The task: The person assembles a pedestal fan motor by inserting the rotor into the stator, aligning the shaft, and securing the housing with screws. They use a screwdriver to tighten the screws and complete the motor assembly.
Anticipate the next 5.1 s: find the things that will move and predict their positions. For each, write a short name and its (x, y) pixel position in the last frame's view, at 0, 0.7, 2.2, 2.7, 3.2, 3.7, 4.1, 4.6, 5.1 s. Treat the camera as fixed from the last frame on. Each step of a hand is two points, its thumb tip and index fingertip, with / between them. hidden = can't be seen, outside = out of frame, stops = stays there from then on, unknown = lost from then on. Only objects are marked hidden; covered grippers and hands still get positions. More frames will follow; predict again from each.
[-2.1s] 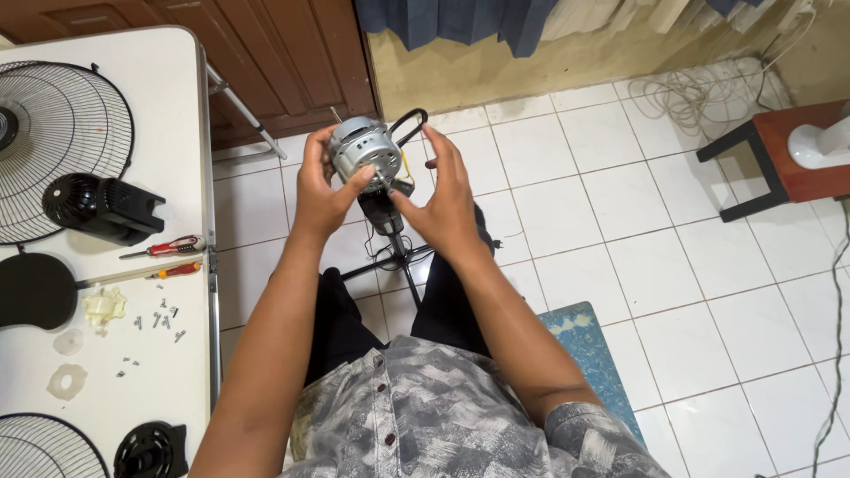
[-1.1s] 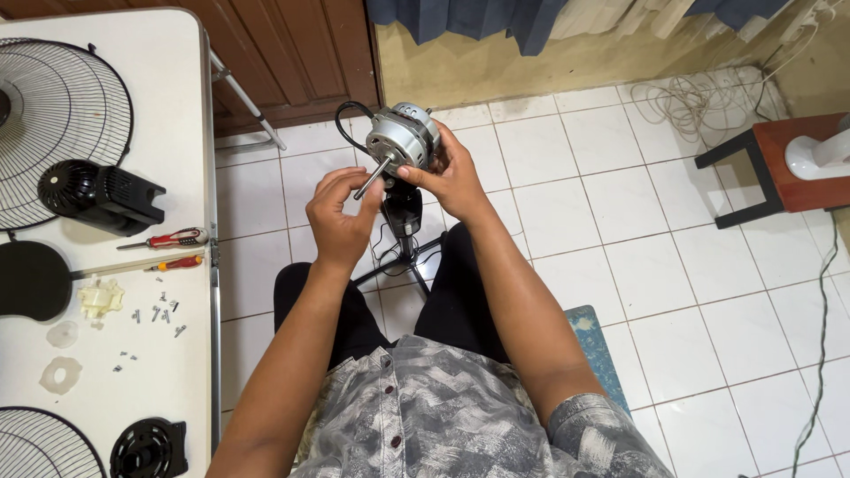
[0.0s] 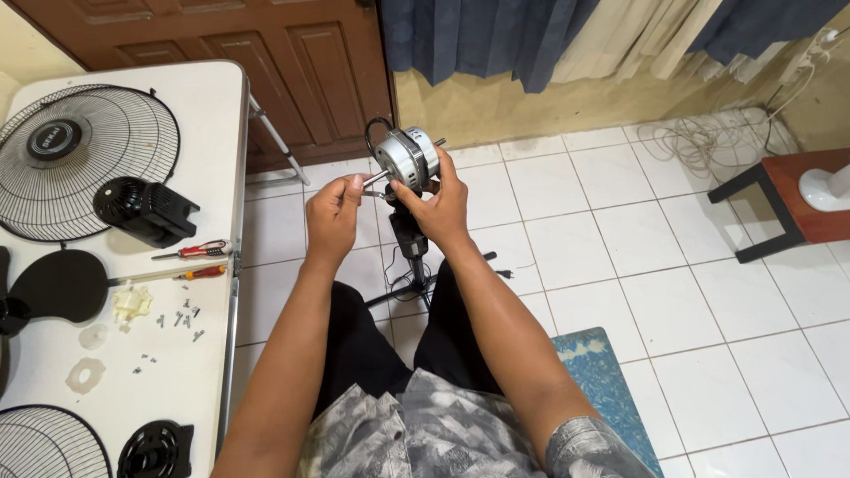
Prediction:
silver fan motor: (408, 158) (409, 156) (390, 167) (395, 162) (391, 167) stops
left hand: (359, 178)/(368, 182) (355, 167)/(331, 160) (391, 190)/(374, 145) (395, 187)/(372, 137) (390, 190)/(375, 142) (389, 193)/(377, 147) (390, 192)/(377, 149) (388, 194)/(373, 150) (384, 195)/(370, 153)
right hand: (393, 180)/(420, 143) (382, 173)/(427, 137) (405, 178)/(408, 133) (411, 178)/(415, 131) (419, 213)/(428, 195) (456, 177)/(460, 176) (468, 179)/(473, 175) (393, 182)/(403, 134) (390, 186)/(399, 140)

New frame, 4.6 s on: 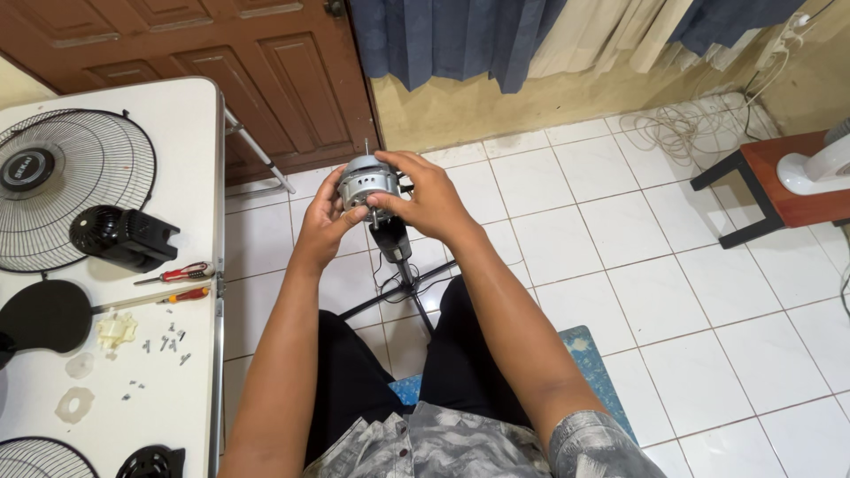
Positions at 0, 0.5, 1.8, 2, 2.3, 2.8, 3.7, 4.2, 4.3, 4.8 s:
left hand: (365, 211)/(350, 167) (362, 213)/(346, 170) (238, 276)/(235, 268) (249, 265)/(245, 256) (283, 242)/(279, 228) (342, 220)/(322, 191) (366, 206)/(351, 177) (361, 209)/(346, 178) (355, 210)/(341, 180) (327, 217)/(314, 190)
right hand: (367, 201)/(375, 153) (365, 205)/(372, 158) (344, 213)/(363, 154) (342, 217)/(359, 152) (341, 215)/(359, 148) (366, 169)/(367, 152) (379, 149)/(373, 144) (386, 149)/(381, 140) (391, 154)/(388, 140) (428, 194)/(437, 175)

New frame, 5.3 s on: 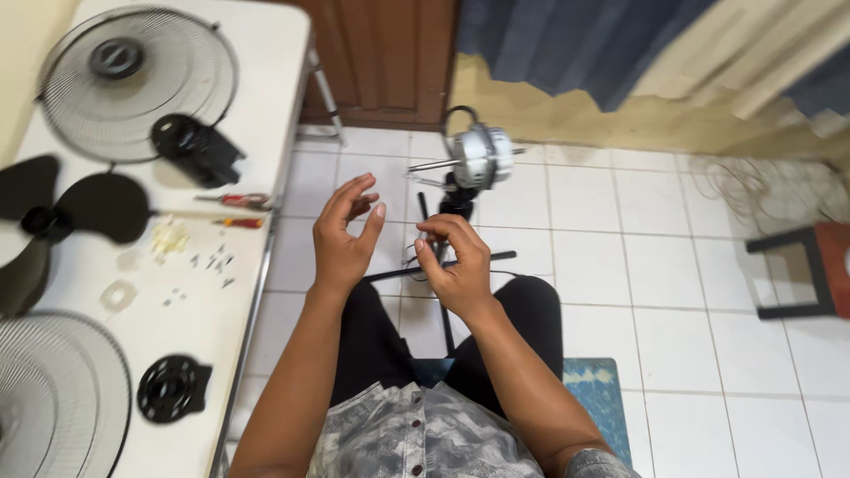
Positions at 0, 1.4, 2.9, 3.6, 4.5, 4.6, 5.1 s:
small metal screw: hidden (240, 249) (258, 252) (417, 260) (469, 250) (467, 251) (456, 257)
small metal nut: hidden (202, 255) (261, 256) (410, 256) (463, 240) (462, 242) (451, 247)
left hand: (383, 207)/(373, 179) (208, 261)/(197, 256) (256, 253)/(262, 248) (408, 260)/(417, 253) (457, 245)/(464, 237) (459, 249)/(463, 237) (443, 254)/(447, 244)
right hand: (419, 240)/(421, 227) (239, 251)/(237, 243) (250, 252)/(239, 240) (419, 264)/(417, 252) (481, 249)/(480, 245) (484, 248)/(480, 241) (468, 252)/(462, 243)

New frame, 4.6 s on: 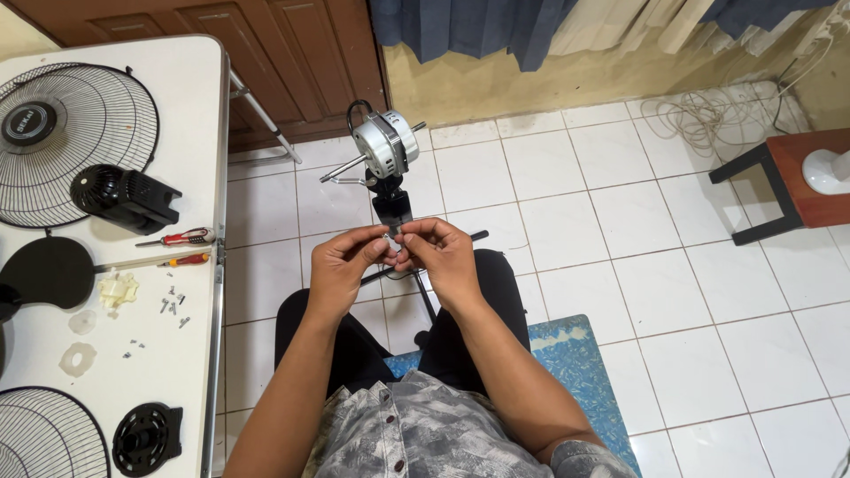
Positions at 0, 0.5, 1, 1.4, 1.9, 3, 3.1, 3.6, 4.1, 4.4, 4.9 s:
small metal screw: (393, 243) (381, 251) (373, 248) (372, 241) (396, 227) (438, 157) (437, 143) (419, 139) (413, 146) stops
small metal nut: (385, 235) (374, 242) (371, 241) (369, 235) (382, 212) (391, 157) (392, 157) (396, 154) (388, 148) (388, 152) (396, 151)
left hand: (382, 243)/(387, 230) (367, 251)/(370, 240) (364, 253)/(366, 241) (364, 245)/(363, 234) (377, 219)/(381, 205) (390, 162)/(388, 154) (391, 160)/(389, 154) (393, 160)/(394, 151) (389, 156)/(381, 142) (388, 157)/(378, 147) (402, 169)/(389, 154)
right hand: (409, 237)/(405, 230) (393, 244)/(388, 236) (382, 251)/(375, 242) (378, 247)/(372, 240) (402, 232)/(404, 227) (447, 154)/(443, 150) (442, 149)/(440, 145) (425, 144)/(422, 140) (421, 152)/(417, 146) (419, 152)/(417, 146) (417, 145)/(417, 140)

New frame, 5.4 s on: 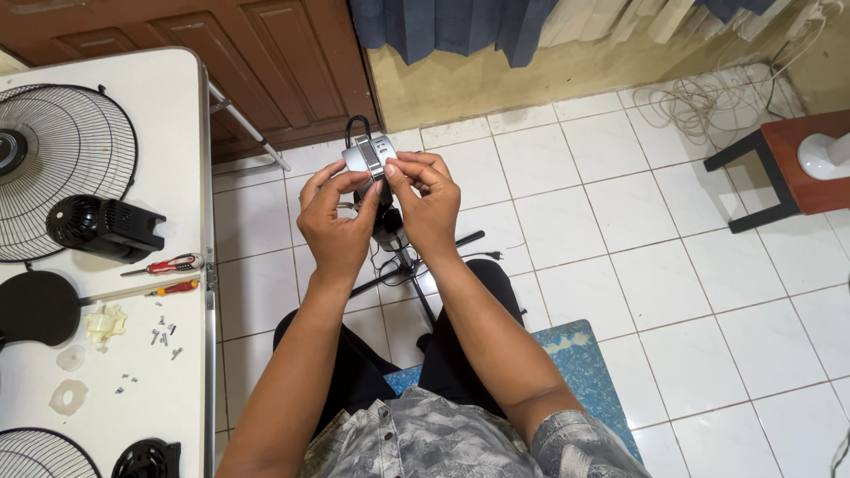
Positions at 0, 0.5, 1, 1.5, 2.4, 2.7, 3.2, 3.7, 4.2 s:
right hand: (389, 169)/(388, 160) (387, 164)/(390, 164) (388, 169)/(389, 166) (387, 167)/(388, 169) (385, 181)/(386, 171) (385, 179)/(386, 171) (385, 185)/(387, 174) stops

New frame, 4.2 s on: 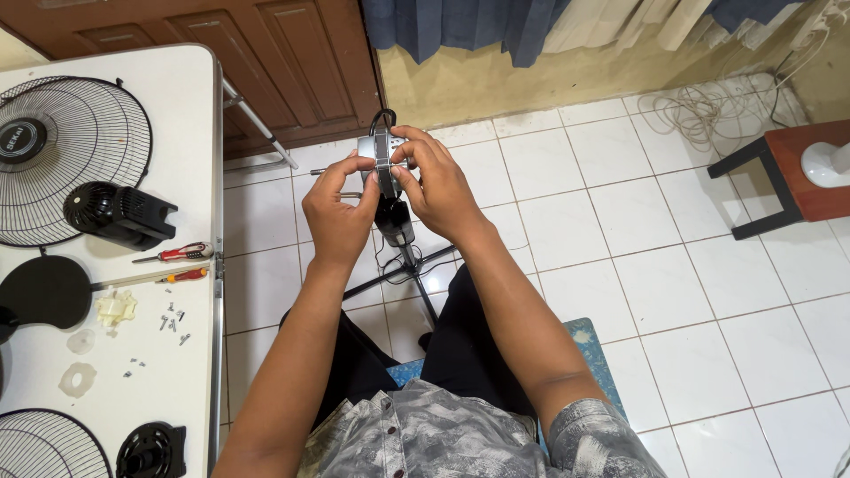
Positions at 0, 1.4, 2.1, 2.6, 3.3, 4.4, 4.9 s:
left hand: (375, 175)/(369, 164) (374, 173)/(373, 162) (398, 196)/(374, 165) (395, 194)/(372, 166) (395, 193)/(373, 164) (389, 197)/(367, 169) (388, 198)/(367, 168)

